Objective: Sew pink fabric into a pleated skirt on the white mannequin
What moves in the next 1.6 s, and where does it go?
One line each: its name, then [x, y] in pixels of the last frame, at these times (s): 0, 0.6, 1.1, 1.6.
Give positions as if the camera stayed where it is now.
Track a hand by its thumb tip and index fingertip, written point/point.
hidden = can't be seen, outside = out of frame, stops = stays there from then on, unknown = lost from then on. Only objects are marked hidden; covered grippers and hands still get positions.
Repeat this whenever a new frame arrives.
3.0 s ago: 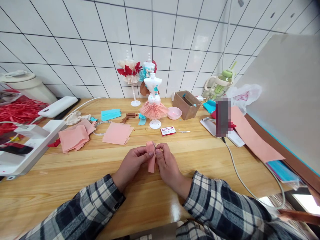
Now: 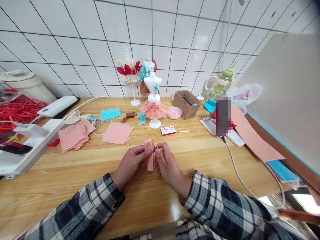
right hand: [158, 150]/[156, 152] [159, 145]/[157, 152] [159, 145]/[157, 151] [163, 142]/[160, 147]

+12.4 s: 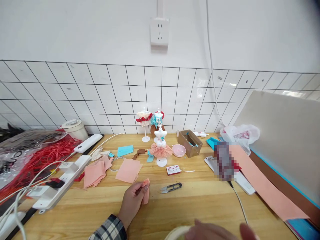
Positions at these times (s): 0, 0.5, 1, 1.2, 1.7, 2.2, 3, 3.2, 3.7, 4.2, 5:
folded pink fabric strip: [146, 191] [146, 191] [149, 191] [150, 190] [149, 191] [150, 191] [160, 190] [160, 192] [150, 181] [153, 178] [145, 168]
green water bottle with straw and cream handle: hidden hidden [226, 121] [221, 123] [219, 127] stops
left hand: [149, 185]/[148, 192] [149, 184]/[147, 193] [152, 183]/[151, 191] [151, 184]/[152, 189] [150, 186]/[153, 189] [151, 183]/[151, 193] [159, 194]/[160, 197] [161, 198]/[160, 202] [155, 188]/[155, 191] [158, 188]/[157, 188] [150, 176]/[148, 176]

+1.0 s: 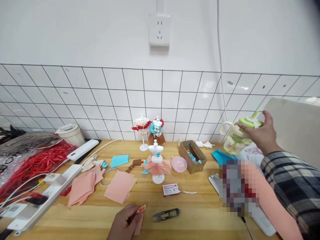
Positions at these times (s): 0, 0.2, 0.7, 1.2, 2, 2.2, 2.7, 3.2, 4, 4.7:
folded pink fabric strip: [139, 219] [141, 218] [140, 219] [140, 219] [152, 221] [151, 224] [141, 207] [146, 203] [136, 190] [139, 191]
black thread snips: [167, 215] [167, 215] [167, 215] [167, 215] [167, 215] [167, 215] [167, 215] [167, 215] [165, 212] [156, 210]
green water bottle with straw and cream handle: [239, 137] [232, 136] [229, 140] [231, 141] stops
left hand: [143, 210]/[142, 218] [143, 211]/[144, 215] [142, 212]/[145, 215] [143, 209]/[142, 221] [150, 228]/[152, 229] [152, 234]/[152, 236] [145, 219]/[146, 220] [149, 219]/[149, 216] [141, 201]/[140, 199] [145, 202]/[144, 201]
right hand: [237, 125]/[264, 113] [230, 128]/[251, 118] [227, 130]/[253, 126] [216, 239]/[207, 223] [152, 207]/[155, 208] [153, 208]/[155, 209] [143, 224]/[146, 220] [147, 217]/[151, 218] [166, 215]/[165, 215] [151, 209]/[150, 209]

